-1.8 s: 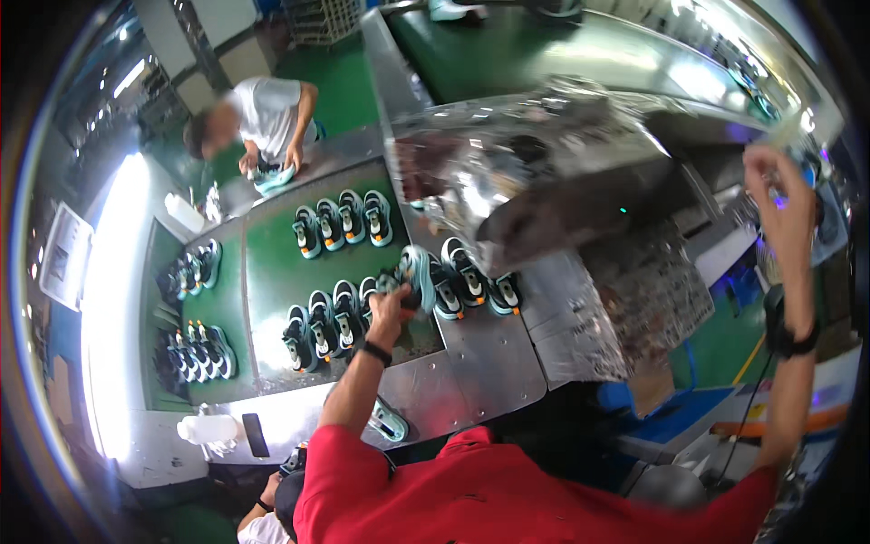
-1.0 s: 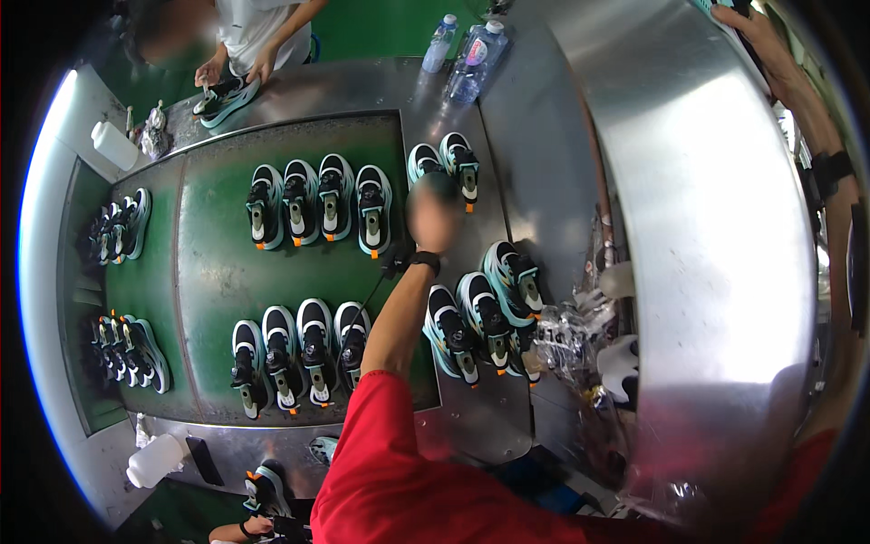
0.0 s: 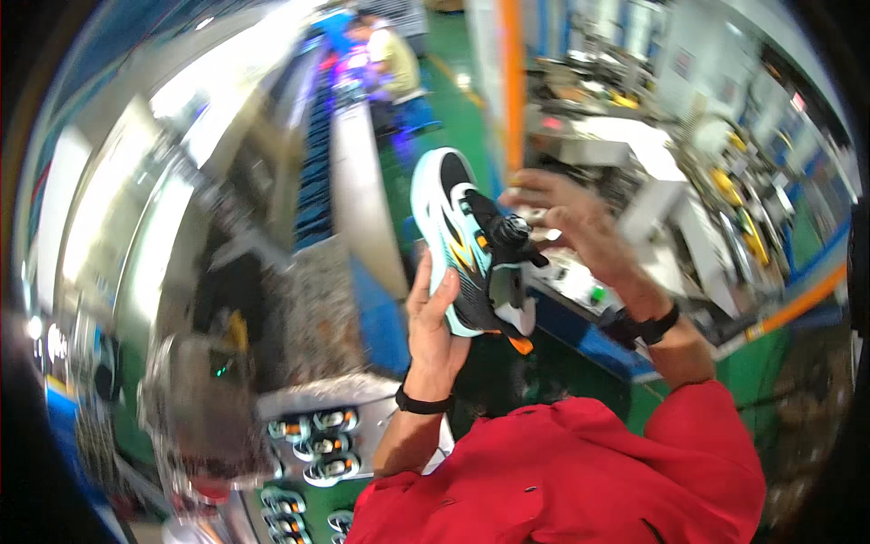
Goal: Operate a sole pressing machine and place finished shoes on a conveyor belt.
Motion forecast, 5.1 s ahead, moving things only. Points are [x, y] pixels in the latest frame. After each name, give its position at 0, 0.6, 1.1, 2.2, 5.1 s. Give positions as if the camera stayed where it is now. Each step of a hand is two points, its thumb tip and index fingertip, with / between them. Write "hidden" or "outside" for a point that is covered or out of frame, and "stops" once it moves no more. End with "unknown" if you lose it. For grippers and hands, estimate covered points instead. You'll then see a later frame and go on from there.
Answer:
black and teal sneaker: [472, 248] [724, 253] [750, 268] [675, 190] hidden
black and teal sneaker: hidden [714, 204] [655, 198] [562, 263] [351, 520]
left hand: [451, 276]/[448, 240] [700, 233]/[685, 225] [653, 205]/[645, 192] [531, 294]/[529, 294] [370, 505]/[367, 523]
right hand: [529, 231]/[513, 188] [730, 267]/[735, 257] [749, 278]/[760, 276] [664, 196]/[676, 188] unknown

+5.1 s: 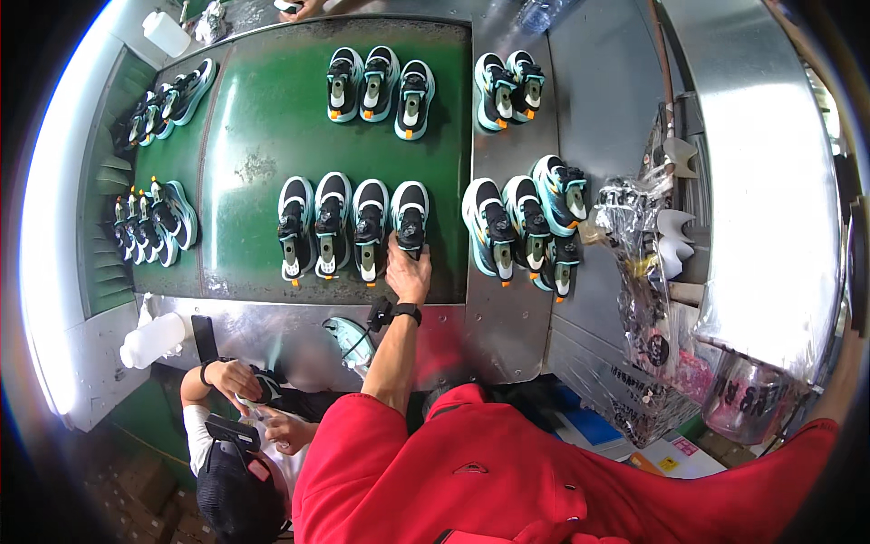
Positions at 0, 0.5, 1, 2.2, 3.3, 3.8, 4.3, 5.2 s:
black and teal sneaker: [409, 220] [397, 225] [397, 244] stops
black and teal sneaker: hidden hidden [667, 506] outside outside outside outside hidden
black and teal sneaker: hidden hidden hidden [561, 543] [603, 497] [585, 506] [510, 413] [438, 102]
left hand: [424, 247]/[394, 231] [413, 254]/[380, 234] [629, 462]/[620, 464] [550, 541]/[564, 535] [603, 503]/[601, 496] [576, 515]/[577, 501] [503, 416]/[496, 404] [492, 215]/[456, 192]

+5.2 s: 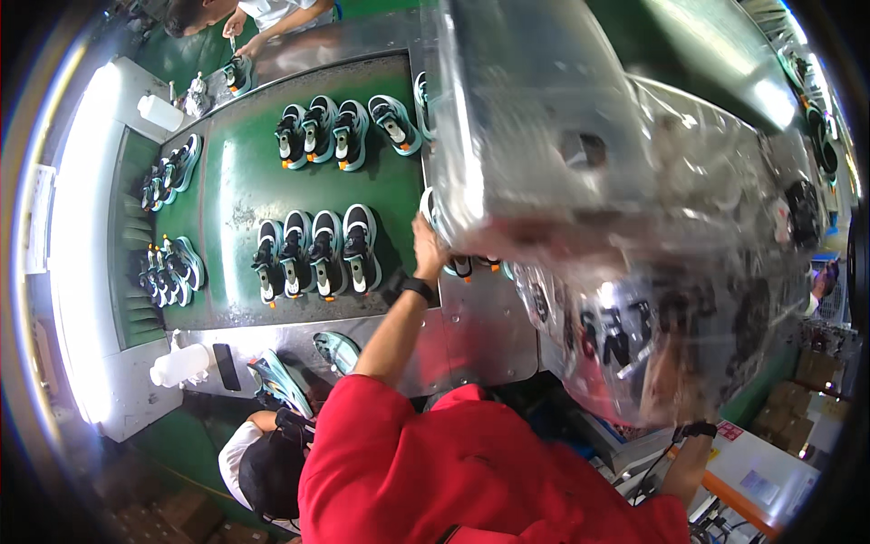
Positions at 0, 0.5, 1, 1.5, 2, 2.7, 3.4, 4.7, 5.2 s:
black and teal sneaker: [440, 224] [432, 214] [372, 250] stops
black and teal sneaker: hidden hidden hidden hidden [823, 130] [832, 191] [685, 420] outside outside
left hand: [459, 218]/[424, 204] [445, 239]/[419, 222] [218, 194]/[204, 178] unknown
right hand: [722, 358]/[727, 351] [727, 339]/[732, 333] [712, 339]/[722, 328] [699, 344]/[723, 329] [702, 345]/[718, 332] [707, 338]/[725, 330] [681, 434]/[716, 393] outside outside

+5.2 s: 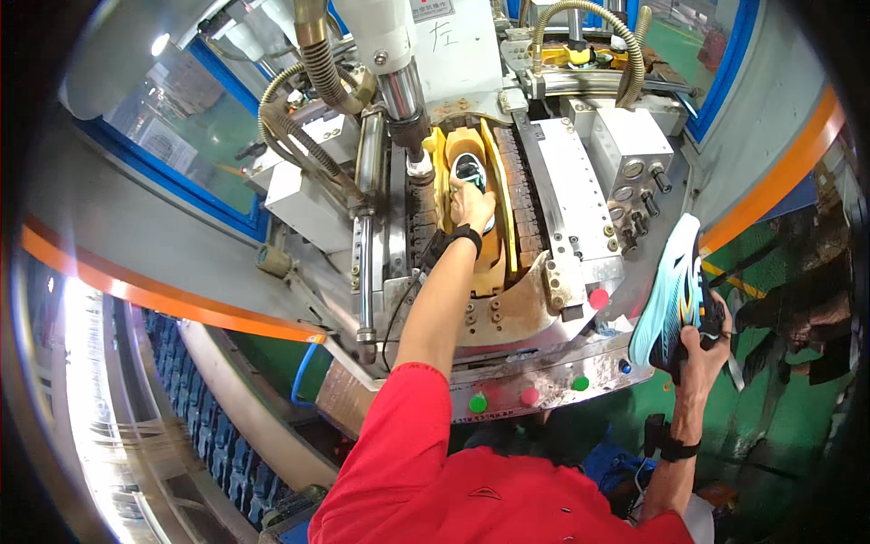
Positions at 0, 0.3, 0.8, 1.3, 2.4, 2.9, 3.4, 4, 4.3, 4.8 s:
black and teal sneaker: [676, 302] [655, 222] [474, 193] [468, 219] hidden hidden hidden hidden hidden hidden
black and teal sneaker: [470, 181] [470, 206] [350, 442] [431, 513] outside stops
black and teal sneaker: hidden hidden hidden hidden hidden hidden hidden outside [468, 410] [657, 262]
black and teal sneaker: hidden hidden hidden hidden hidden hidden hidden hidden [541, 246] [473, 189]
left hand: [486, 196]/[456, 188] [474, 203]/[470, 207] [371, 479]/[356, 453] [444, 515]/[440, 508] outside outside outside outside/[307, 543] [461, 420]/[423, 368] [501, 200]/[462, 189]
right hand: [689, 325]/[709, 291] [672, 229]/[689, 201] [473, 184]/[485, 162] [446, 379]/[441, 377] unknown

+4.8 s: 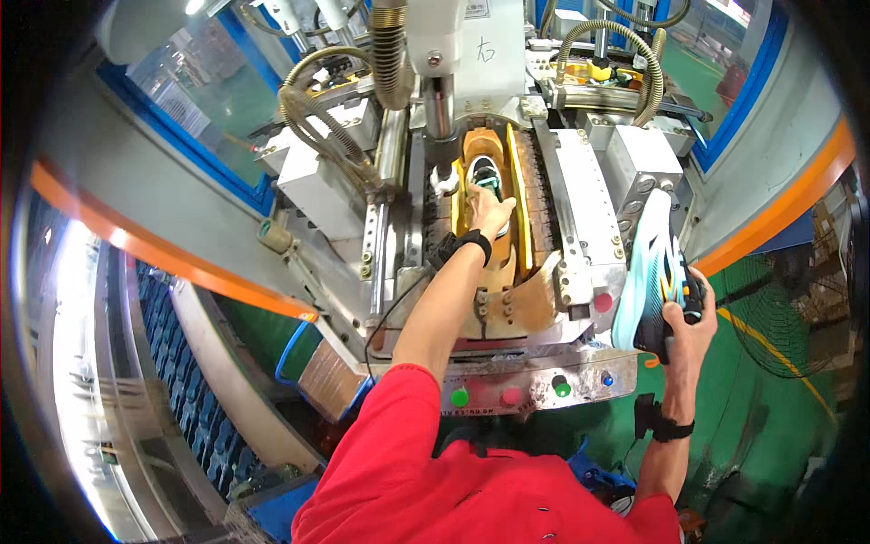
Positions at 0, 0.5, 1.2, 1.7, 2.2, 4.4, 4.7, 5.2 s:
black and teal sneaker: [655, 279] [557, 169] [467, 223] [467, 223] [467, 223] hidden hidden hidden
black and teal sneaker: [484, 186] [472, 267] [352, 464] outside outside outside stops
left hand: [510, 201]/[473, 186] [465, 274]/[469, 267] [371, 488]/[362, 474] outside outside outside outside outside/[226, 530]
right hand: [673, 304]/[690, 271] [567, 154]/[586, 139] [442, 301]/[436, 287] [444, 359]/[435, 358] [386, 401]/[380, 395] unknown

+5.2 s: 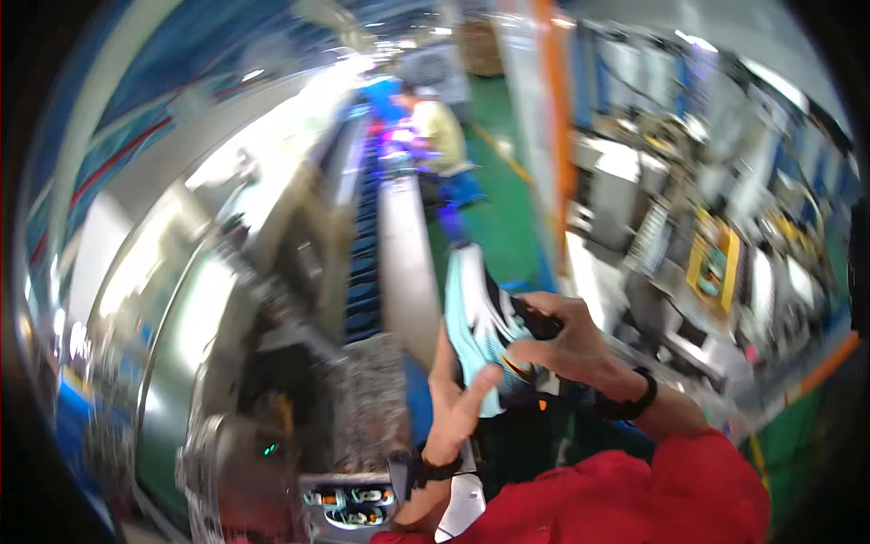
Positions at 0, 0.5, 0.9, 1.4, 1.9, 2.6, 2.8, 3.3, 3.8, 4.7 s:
black and teal sneaker: hidden [734, 253] [709, 255] [706, 267] [577, 349] [462, 535] outside outside outside hidden
black and teal sneaker: [489, 330] [770, 283] [793, 308] [731, 251] [711, 240] [706, 278] [706, 278] hidden hidden hidden
black and teal sneaker: hidden hidden hidden hidden hidden hidden hidden [180, 337] [169, 387] [607, 313]
left hand: [492, 374]/[449, 322] [707, 279]/[690, 256] [711, 278]/[694, 254] [692, 296]/[679, 288] [558, 394]/[535, 386] [470, 534]/[465, 533] outside outside [387, 542]/[390, 536] [605, 350]/[598, 323]
right hand: [515, 346]/[516, 303] [749, 326]/[758, 308] [793, 341]/[803, 333] [735, 251]/[745, 253] [694, 270]/[701, 257] [610, 347]/[608, 342] [537, 323]/[530, 316] [183, 306]/[183, 294] [148, 386]/[155, 376] [637, 346]/[642, 308]

